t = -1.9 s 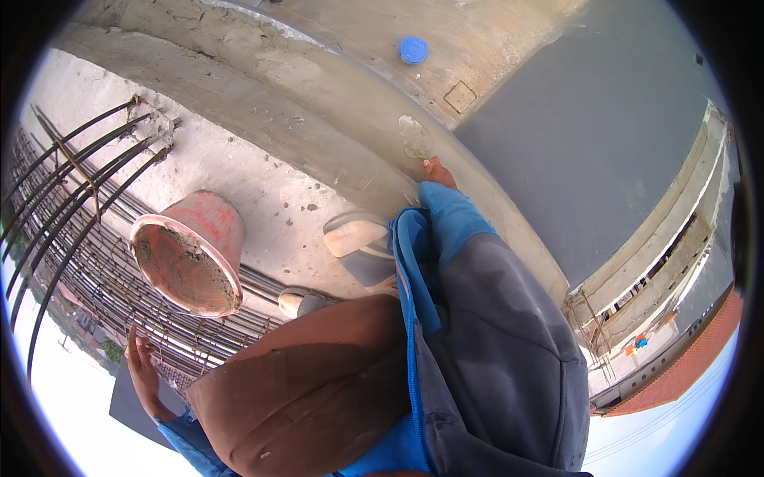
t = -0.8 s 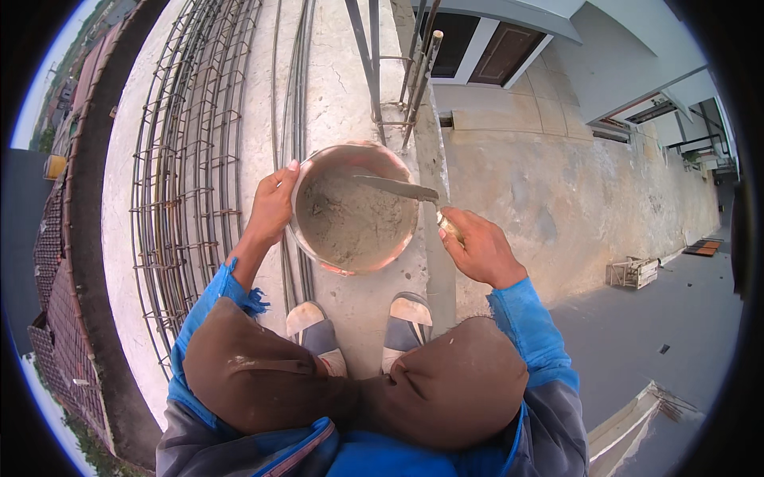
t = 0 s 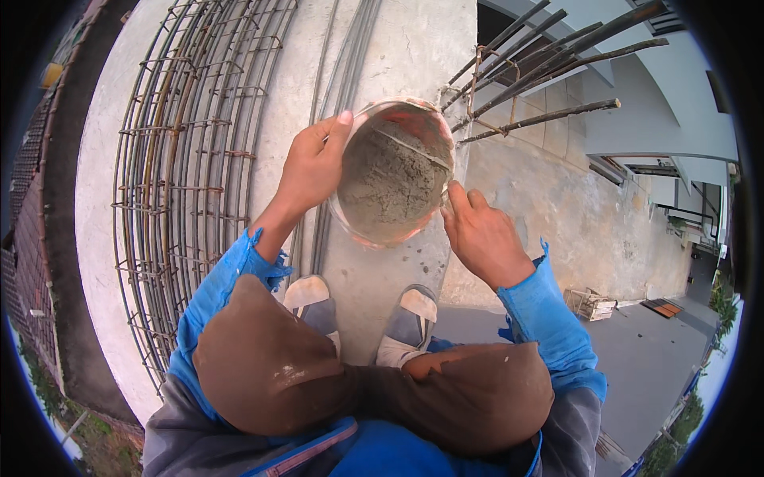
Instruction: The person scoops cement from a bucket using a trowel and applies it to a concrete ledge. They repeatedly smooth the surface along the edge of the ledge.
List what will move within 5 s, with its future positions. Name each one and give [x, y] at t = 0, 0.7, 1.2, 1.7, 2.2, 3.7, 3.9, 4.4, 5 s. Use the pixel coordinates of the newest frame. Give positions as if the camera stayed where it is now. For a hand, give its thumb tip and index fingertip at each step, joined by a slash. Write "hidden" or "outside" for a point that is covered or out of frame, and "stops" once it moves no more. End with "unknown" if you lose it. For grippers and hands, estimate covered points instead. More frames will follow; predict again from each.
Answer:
pink cement bucket: [392, 173] [406, 180] [406, 184] [407, 185] [359, 161] [354, 154] stops
trowel with pale handle: [424, 157] [418, 222] [422, 220] [391, 210] [418, 217] [446, 142] [440, 158] [433, 227] [470, 127]
left hand: [348, 117]/[362, 127] [379, 130]/[382, 139] [384, 133]/[387, 134] [379, 138]/[383, 148] [298, 104]/[311, 117] [547, 11]/outside [544, 1]/outside outside outside
right hand: [445, 224]/[447, 198] [437, 250]/[440, 236] [459, 264]/[468, 249] [398, 236]/[400, 237] [448, 251]/[425, 262] [455, 153]/[453, 163] [451, 167]/[448, 179] [441, 239]/[438, 246] [480, 141]/[477, 146]

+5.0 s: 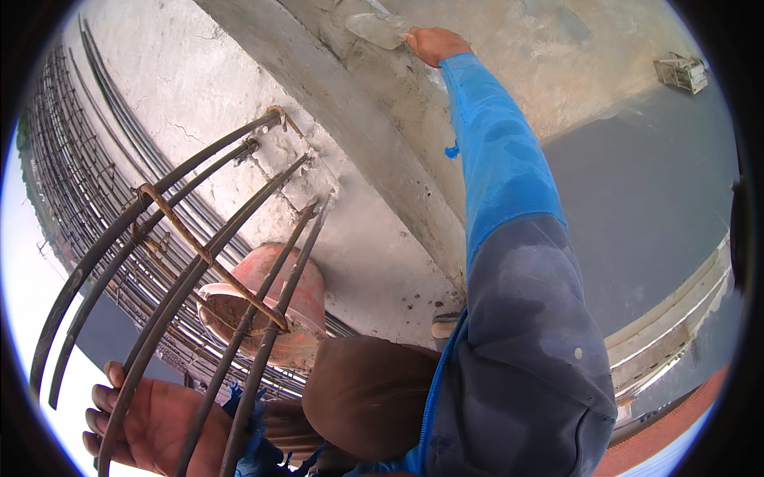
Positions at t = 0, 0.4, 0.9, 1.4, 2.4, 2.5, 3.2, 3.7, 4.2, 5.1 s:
pink cement bucket: [267, 308] [267, 308] [267, 308] [267, 308] [267, 308] [267, 308] [267, 308] [259, 310] [268, 327] [221, 288]
trowel with pale handle: [380, 31] [382, 86] [458, 172] [377, 67] [386, 60] [385, 52] [453, 180] [490, 226] [278, 350] [249, 292]
left hand: outside/[77, 402] outside/[77, 402] outside/[79, 408] outside/[81, 422] [146, 469]/[72, 398] [147, 470]/[72, 399] [154, 473]/[69, 366] [191, 310]/[209, 286] [190, 311]/[217, 303] [151, 291]/[178, 287]
right hand: [407, 36]/[414, 38] [402, 82]/[418, 83] [469, 179]/[475, 179] [397, 71]/[412, 77] [412, 79]/[420, 75] [405, 69]/[413, 64] [470, 193]/[476, 192] [514, 264]/[516, 249] [366, 391]/[350, 371] [267, 325]/[274, 295]

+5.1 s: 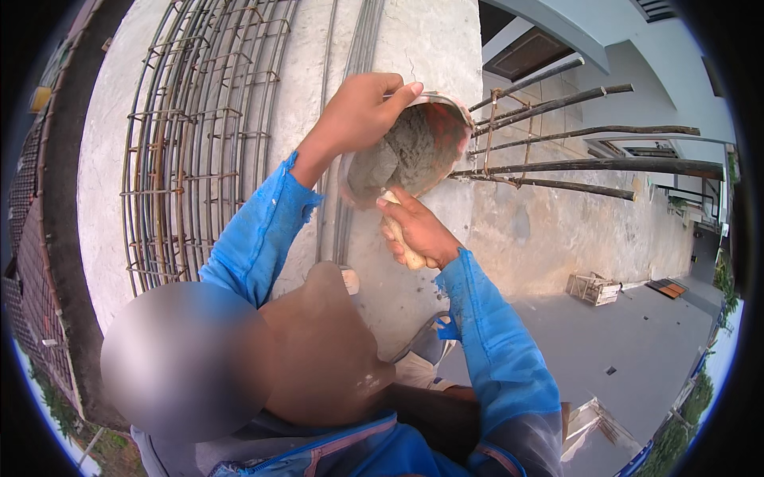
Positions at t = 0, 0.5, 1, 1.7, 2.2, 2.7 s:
pink cement bucket: [406, 149] [393, 134] [400, 144] [400, 131] [387, 58] [513, 92]
trowel with pale handle: [380, 176] [439, 136] [407, 177] [385, 164] [496, 260] [515, 220]
left hand: [414, 88]/[386, 110] [373, 65]/[369, 90] [389, 80]/[374, 104] [370, 58]/[371, 82] [317, 34]/[336, 37] [550, 90]/outside
right hand: [379, 208]/[375, 199] [450, 191]/[459, 172] [426, 200]/[431, 185] [416, 191]/[402, 211] [529, 297]/[513, 309] [519, 245]/[506, 247]

